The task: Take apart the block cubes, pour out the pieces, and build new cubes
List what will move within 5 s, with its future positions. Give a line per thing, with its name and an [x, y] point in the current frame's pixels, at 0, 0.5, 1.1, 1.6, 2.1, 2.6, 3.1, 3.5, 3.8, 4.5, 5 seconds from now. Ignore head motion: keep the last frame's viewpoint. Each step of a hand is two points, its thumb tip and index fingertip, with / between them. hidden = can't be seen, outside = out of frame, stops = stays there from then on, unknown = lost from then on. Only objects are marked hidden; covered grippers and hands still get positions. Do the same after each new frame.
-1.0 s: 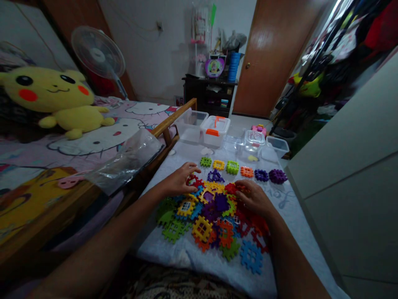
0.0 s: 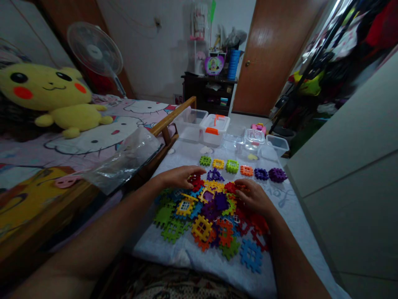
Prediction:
red square block tile: [196, 179] [198, 180] [199, 179] [192, 159] [189, 160] [190, 159] stops
lime tile with white window: hidden hidden hidden [186, 176] [186, 176] [186, 176] [186, 176] [186, 176] [186, 176] [187, 174] [191, 165]
left hand: [193, 188]/[206, 175] [196, 190]/[210, 176] [196, 187]/[211, 173] [190, 165]/[199, 148] [186, 165]/[190, 160] [186, 164]/[190, 162] [188, 162]/[193, 159] [189, 162]/[193, 160] unknown

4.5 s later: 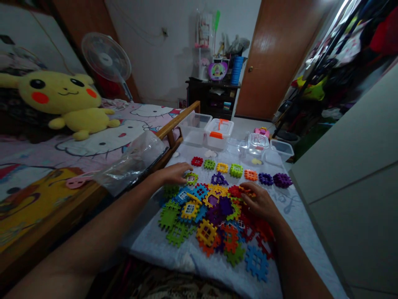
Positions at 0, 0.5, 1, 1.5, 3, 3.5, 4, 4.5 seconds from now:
green square block tile: [171, 189] [171, 189] [171, 189] [173, 185] [176, 178] [190, 177] [191, 177] [177, 174]
lime tile with white window: [192, 178] [196, 168] [203, 179] stops
left hand: [185, 181]/[195, 173] [194, 172]/[195, 174] [188, 174]/[195, 167] [172, 192]/[180, 178] [177, 179]/[183, 177] [189, 179]/[195, 170] [190, 183]/[197, 169] [176, 180]/[182, 170]

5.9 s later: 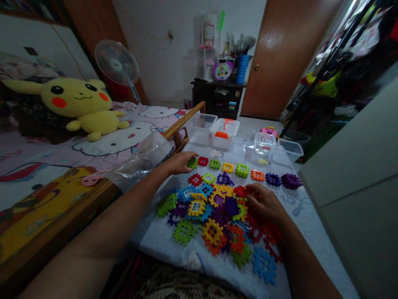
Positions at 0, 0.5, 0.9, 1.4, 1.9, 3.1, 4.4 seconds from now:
green square block tile: [193, 163] [216, 163] stops
left hand: [191, 170]/[199, 158] [211, 165]/[221, 157] [213, 167]/[223, 158] [209, 168]/[220, 160] [202, 184]/[215, 175] [204, 183]/[205, 179] [202, 188]/[211, 181]

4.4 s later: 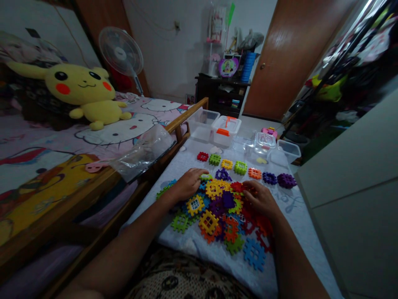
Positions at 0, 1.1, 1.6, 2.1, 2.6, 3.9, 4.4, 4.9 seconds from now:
lime tile with white window: [206, 177] [206, 173] [196, 171] stops
light blue window tile: [203, 183] [203, 183] [203, 183] [203, 183] [203, 183] [204, 180] [185, 155] [184, 164]
left hand: [201, 181]/[210, 175] [203, 181]/[210, 167] [198, 178]/[201, 167] [192, 195]/[195, 182] [189, 190]/[196, 182] [198, 189]/[210, 176] [189, 162]/[187, 155] [180, 169]/[190, 159]

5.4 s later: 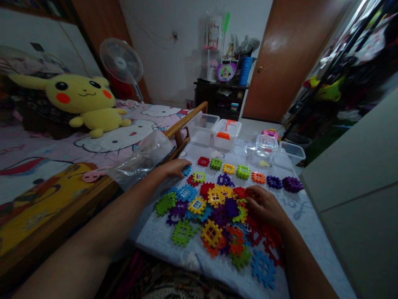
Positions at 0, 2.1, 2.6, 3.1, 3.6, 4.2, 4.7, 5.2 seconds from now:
lime tile with white window: [199, 177] [199, 177] [199, 177] [199, 177] [200, 177] [200, 176] [207, 168] [244, 169]
light blue window tile: [187, 170] hidden hidden [191, 158] stops

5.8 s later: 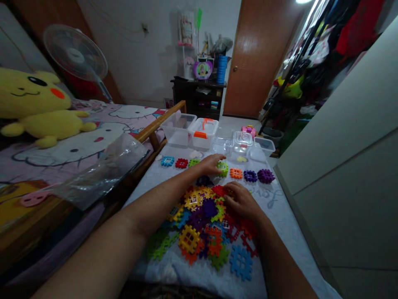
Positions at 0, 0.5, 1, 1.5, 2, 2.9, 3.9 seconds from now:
yellow lattice block tile: [193, 199] [193, 199] [194, 199] [193, 199] [195, 201] [179, 189] [180, 190]
left hand: [221, 172]/[226, 159] [192, 185]/[198, 181] [191, 208]/[197, 190] [182, 195]/[184, 195] [187, 210]/[202, 197] [175, 181]/[177, 186] [181, 198]/[180, 189]

